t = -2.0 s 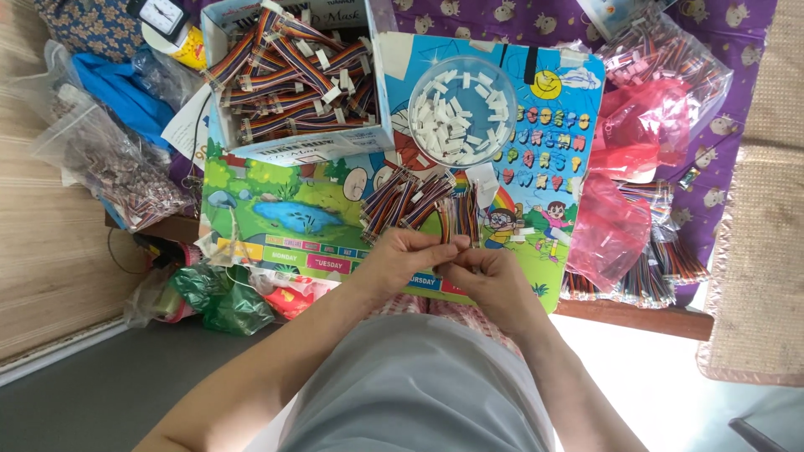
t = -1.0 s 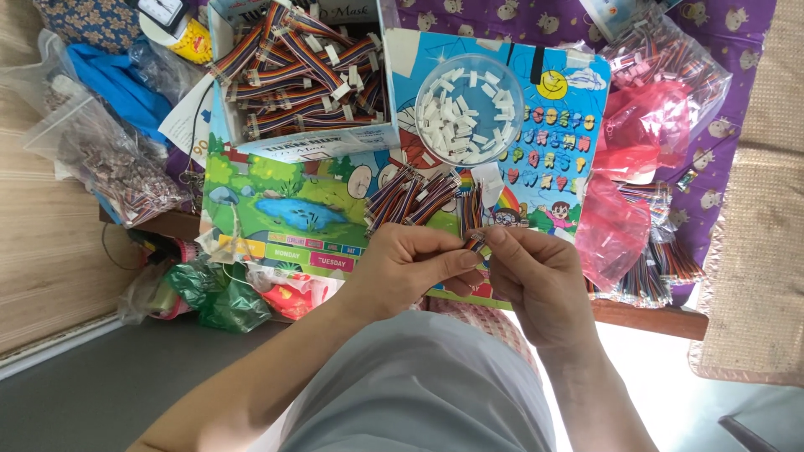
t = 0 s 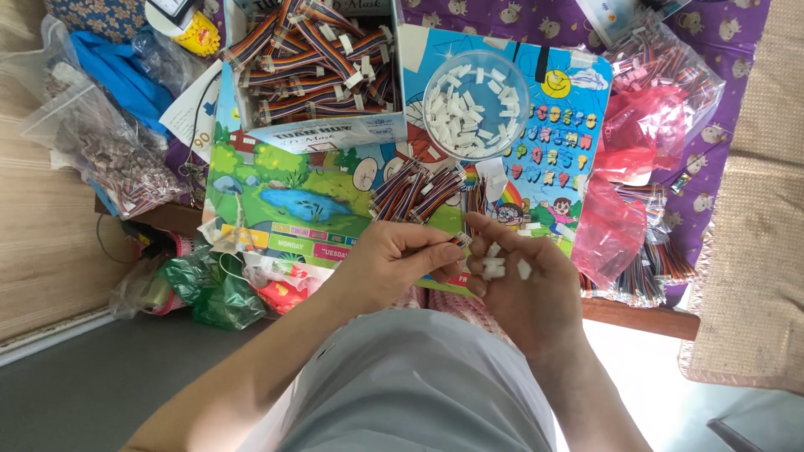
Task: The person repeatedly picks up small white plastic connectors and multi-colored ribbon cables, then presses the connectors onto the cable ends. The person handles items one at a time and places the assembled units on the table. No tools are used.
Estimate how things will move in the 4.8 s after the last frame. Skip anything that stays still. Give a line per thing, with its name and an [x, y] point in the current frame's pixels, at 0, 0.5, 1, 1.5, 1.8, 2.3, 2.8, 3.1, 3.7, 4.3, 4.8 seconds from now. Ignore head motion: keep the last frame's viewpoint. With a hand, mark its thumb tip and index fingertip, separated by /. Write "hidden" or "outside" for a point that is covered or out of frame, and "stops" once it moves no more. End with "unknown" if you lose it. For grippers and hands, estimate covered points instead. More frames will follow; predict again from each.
multi-colored ribbon cable: [457, 242] [442, 314] [431, 349] [429, 325] [438, 328] [447, 345] [450, 348] [450, 341] [437, 329] [444, 319] [455, 315]
small white plastic connector: hidden [446, 299] [440, 332] [443, 318] [450, 322] [458, 335] [460, 338] [461, 339] [444, 328] [458, 317] [462, 313]
left hand: [461, 249]/[467, 261] [441, 334]/[447, 339] [427, 368]/[434, 371] [421, 336]/[425, 346] [430, 339]/[434, 350] [439, 360]/[446, 370] [445, 362]/[450, 372] [445, 359]/[450, 364] [435, 346]/[439, 352] [442, 309]/[446, 327] [453, 323]/[452, 344]
right hand: [511, 244]/[470, 217] [451, 306]/[439, 277] [448, 351]/[437, 326] [453, 330]/[444, 311] [459, 333]/[451, 313] [467, 348]/[459, 327] [473, 349]/[465, 327] [467, 344]/[461, 323] [437, 339]/[440, 322] [458, 331]/[458, 309] [460, 323]/[462, 304]

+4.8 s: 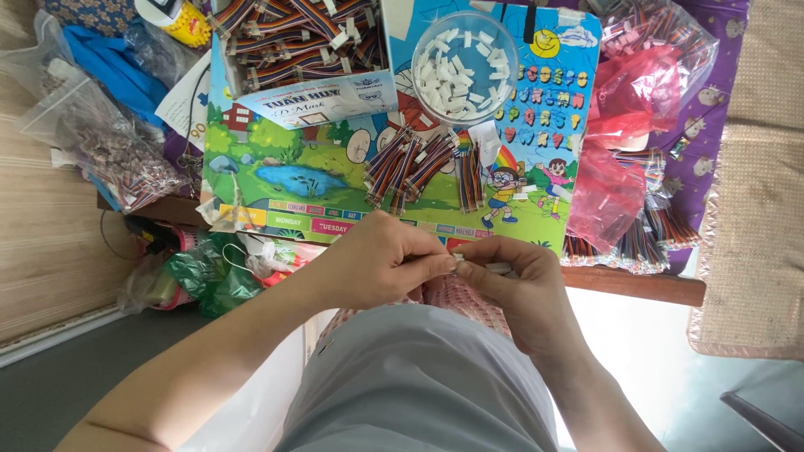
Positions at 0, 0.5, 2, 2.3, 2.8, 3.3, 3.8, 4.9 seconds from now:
multi-colored ribbon cable: [450, 260] [437, 268] [432, 262] [426, 253] [299, 0] hidden hidden hidden
multi-colored ribbon cable: hidden hidden hidden hidden hidden [403, 166] [445, 172] [451, 217]
small white plastic connector: [457, 257] [445, 269] [440, 262] [435, 254] [335, 24] hidden hidden hidden
left hand: [447, 261]/[447, 282] [429, 272]/[423, 290] [429, 270]/[421, 273] [422, 259]/[417, 264] [339, 51]/[338, 51] [407, 187]/[397, 188] [445, 196]/[448, 187] [491, 192]/[491, 209]
right hand: [456, 271]/[458, 253] [445, 281]/[445, 266] [438, 273]/[436, 258] [436, 267]/[435, 253] [497, 208]/[484, 207] [473, 209]/[461, 210] [448, 203]/[440, 200] [486, 173]/[473, 177]

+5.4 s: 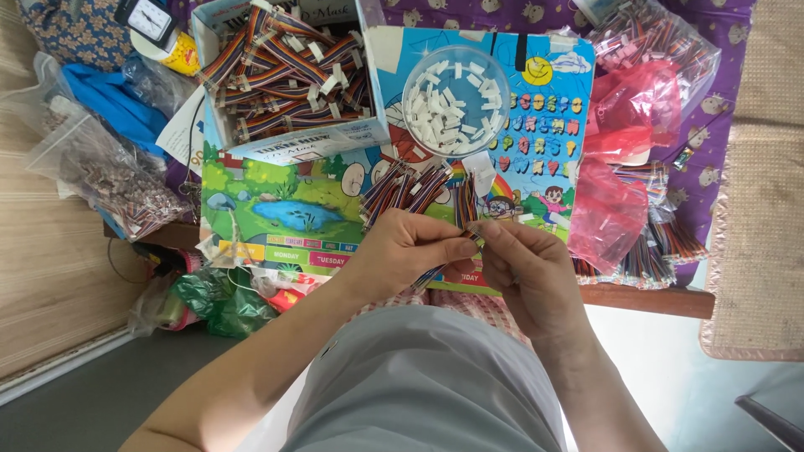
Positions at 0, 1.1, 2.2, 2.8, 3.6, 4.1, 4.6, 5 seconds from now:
multi-colored ribbon cable: [442, 261] [441, 271] [428, 290] [439, 283] [441, 272] [448, 254] stops
small white plastic connector: hidden [453, 280] [461, 282] [461, 278] [459, 272] [462, 251] [463, 258] [457, 259]
left hand: [475, 249]/[479, 254] [446, 281]/[451, 289] [444, 295]/[445, 303] [441, 289]/[447, 294] [442, 274]/[447, 285] [443, 252]/[446, 275] stops
right hand: [491, 225]/[473, 223] [463, 287]/[462, 261] [476, 288]/[466, 270] [475, 285]/[466, 269] [465, 277]/[463, 262] [461, 259]/[466, 245] [457, 264]/[463, 248] [452, 264]/[457, 251]

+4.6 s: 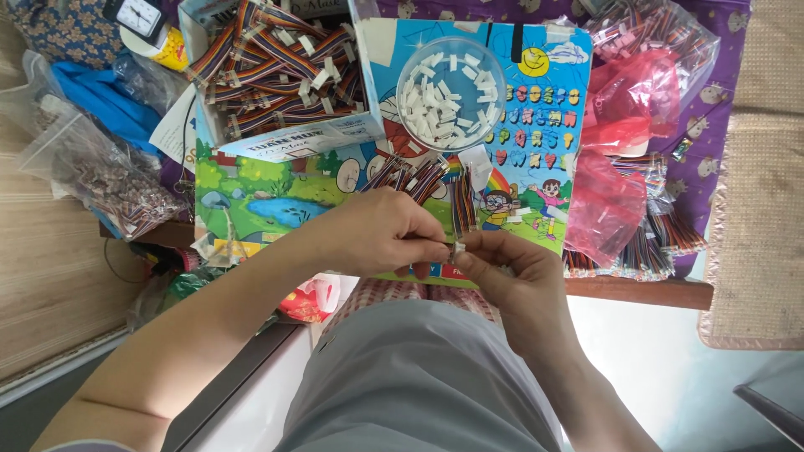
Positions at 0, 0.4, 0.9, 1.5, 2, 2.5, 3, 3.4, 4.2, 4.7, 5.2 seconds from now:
multi-colored ribbon cable: [447, 252] [443, 252] [294, 81] stops
multi-colored ribbon cable: hidden hidden hidden [387, 192] [390, 193] [423, 204] [432, 216] [437, 268] [454, 255] [452, 260] [449, 261]
small white plastic connector: [459, 251] [453, 253] [330, 64] stops
left hand: [438, 251]/[441, 272] [440, 251]/[437, 270] [355, 146]/[347, 134] [386, 209]/[371, 216] [396, 217]/[377, 216] [426, 213]/[436, 217] [441, 199]/[457, 205] [468, 261]/[475, 265] [457, 266]/[465, 272] [455, 272]/[456, 279] [450, 271]/[452, 278]
right hand: [454, 257]/[459, 241] [449, 257]/[453, 244] [499, 222]/[485, 221] [447, 236]/[435, 234] [430, 235]/[420, 231] [437, 234]/[424, 241] [438, 257]/[430, 271] [459, 223]/[446, 223] [485, 244]/[466, 222] [484, 259]/[468, 242] [480, 262]/[464, 244]

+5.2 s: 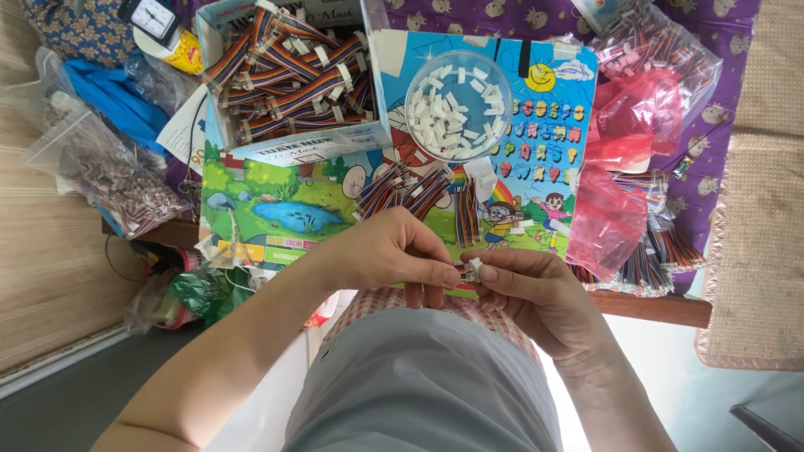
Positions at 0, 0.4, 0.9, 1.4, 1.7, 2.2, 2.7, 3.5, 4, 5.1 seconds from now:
multi-colored ribbon cable: [455, 272] [452, 274] [458, 275] [460, 276] [458, 276] [456, 282] [452, 276] [452, 263] [442, 251] [309, 91]
small white plastic connector: [474, 269] [471, 271] [473, 274] [475, 275] [473, 277] [471, 283] [464, 276] [463, 263] [457, 254] [346, 72]
left hand: [456, 282]/[458, 290] [453, 282]/[456, 292] [454, 285]/[458, 292] [455, 283]/[461, 292] [452, 281]/[458, 290] [449, 289]/[456, 296] [445, 281]/[450, 290] [443, 266]/[445, 283] [437, 246]/[436, 261] [398, 229]/[387, 232]
right hand: [485, 274]/[469, 255] [484, 275]/[473, 256] [487, 278]/[475, 262] [487, 277]/[480, 262] [483, 281]/[475, 266] [477, 289]/[472, 274] [461, 282]/[463, 265] [458, 274]/[462, 256] [455, 264]/[457, 251] [439, 258]/[427, 257]

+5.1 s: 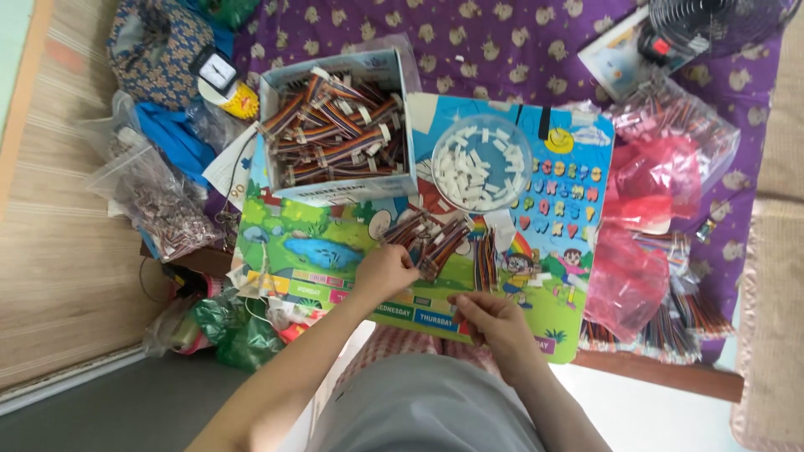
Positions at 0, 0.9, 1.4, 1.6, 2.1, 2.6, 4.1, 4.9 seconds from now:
multi-colored ribbon cable: [416, 249] [455, 308] [471, 286] [470, 303] [474, 306] [487, 322] [473, 314] [476, 305]
small white plastic connector: hidden hidden [497, 301] [487, 299] [480, 323] [495, 327] [481, 315] [489, 300]
left hand: [420, 275]/[409, 276] [474, 281]/[489, 282] [476, 292]/[482, 304] [471, 312]/[476, 323] [472, 314]/[479, 324] [487, 331]/[487, 344] [480, 321]/[465, 329] [472, 293]/[478, 312]
right hand: [459, 306]/[447, 304] [496, 290]/[479, 286] [500, 292]/[485, 260] [489, 308]/[481, 283] [490, 331]/[481, 306] [491, 308]/[474, 301] [479, 320]/[476, 304] [486, 310]/[487, 295]

